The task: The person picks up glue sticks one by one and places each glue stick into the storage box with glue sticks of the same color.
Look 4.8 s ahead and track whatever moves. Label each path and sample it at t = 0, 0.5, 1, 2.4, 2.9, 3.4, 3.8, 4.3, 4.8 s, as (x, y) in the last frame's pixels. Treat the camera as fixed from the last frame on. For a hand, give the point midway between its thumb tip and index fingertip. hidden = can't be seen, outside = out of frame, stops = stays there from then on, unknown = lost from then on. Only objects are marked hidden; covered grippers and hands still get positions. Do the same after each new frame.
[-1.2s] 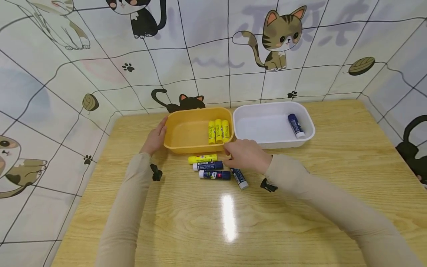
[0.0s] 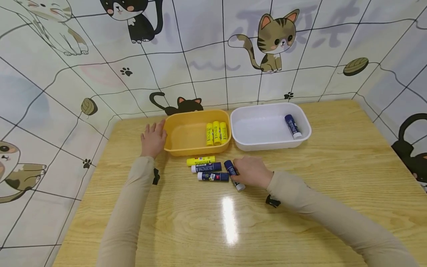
dark blue glue stick: (234, 175) (235, 176) (236, 178) (249, 171) (238, 178) (234, 179) (235, 178) (242, 175) (251, 164)
right hand: (238, 177) (235, 173) (235, 175) (248, 169) (249, 171) (235, 179) (236, 176) (241, 174) (249, 163)

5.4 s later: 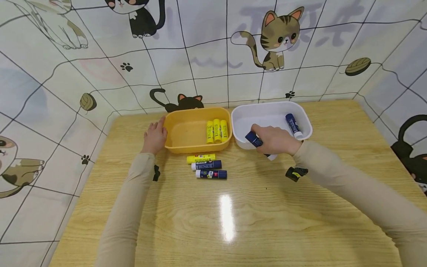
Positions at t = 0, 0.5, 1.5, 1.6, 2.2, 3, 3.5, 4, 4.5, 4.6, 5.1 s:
dark blue glue stick: (260, 145) (263, 132) (271, 122) (270, 121) (278, 124) (270, 126) stops
right hand: (257, 143) (262, 130) (270, 120) (270, 120) (281, 125) (266, 124) (248, 139) (233, 161) (214, 174) (211, 174) (210, 175)

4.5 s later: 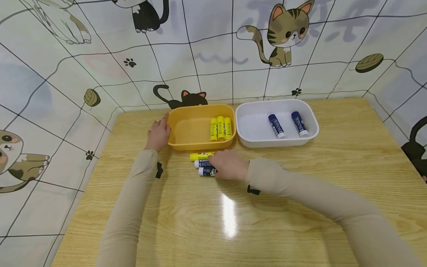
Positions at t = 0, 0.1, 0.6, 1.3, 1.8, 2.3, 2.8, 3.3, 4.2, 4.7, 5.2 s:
dark blue glue stick: (211, 171) (211, 171) (210, 175) (214, 177) (222, 176) (235, 173) (252, 172) (269, 160) (279, 138) (275, 128) (265, 133)
right hand: (217, 172) (214, 173) (213, 173) (217, 174) (225, 173) (239, 171) (258, 171) (276, 158) (286, 137) (280, 126) (270, 133)

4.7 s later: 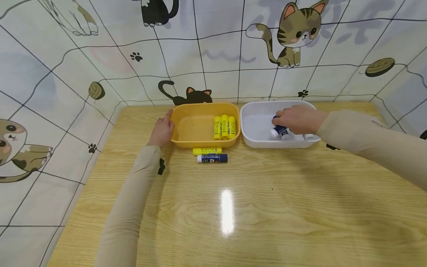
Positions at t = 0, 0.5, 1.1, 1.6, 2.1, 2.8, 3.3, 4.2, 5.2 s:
dark blue glue stick: (281, 129) (270, 133) (273, 133) (275, 133) stops
dark blue glue stick: (212, 158) (212, 158) (212, 158) (212, 158) (212, 158) (212, 158) (209, 159) (212, 161) (222, 161)
right hand: (286, 127) (274, 134) (275, 136) (273, 135) (263, 148) (236, 171) (218, 162) (220, 158) (232, 159)

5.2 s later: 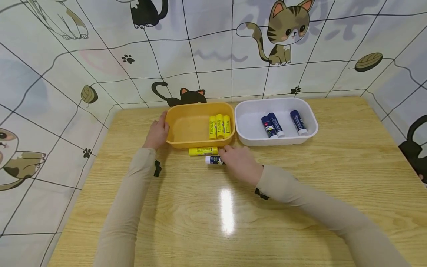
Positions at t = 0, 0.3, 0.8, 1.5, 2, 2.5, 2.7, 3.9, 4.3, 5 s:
dark blue glue stick: (218, 160) (227, 153) (244, 138) (272, 121) (271, 118) (270, 120) stops
right hand: (227, 157) (236, 153) (255, 140) (281, 121) (280, 122) (276, 120) (275, 121) (233, 152) (217, 154) (202, 156)

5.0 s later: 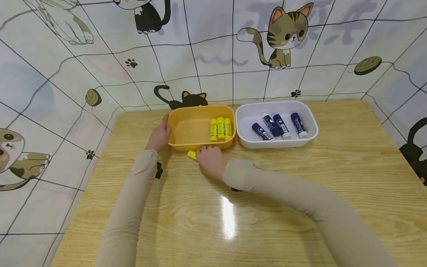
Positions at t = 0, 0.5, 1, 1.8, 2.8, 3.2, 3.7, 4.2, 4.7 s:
yellow glue stick: (196, 156) (196, 164) (194, 160) (203, 141) (202, 126) (205, 130) stops
right hand: (203, 158) (203, 166) (200, 164) (206, 144) (204, 127) (207, 130) (209, 132) (218, 139) unknown

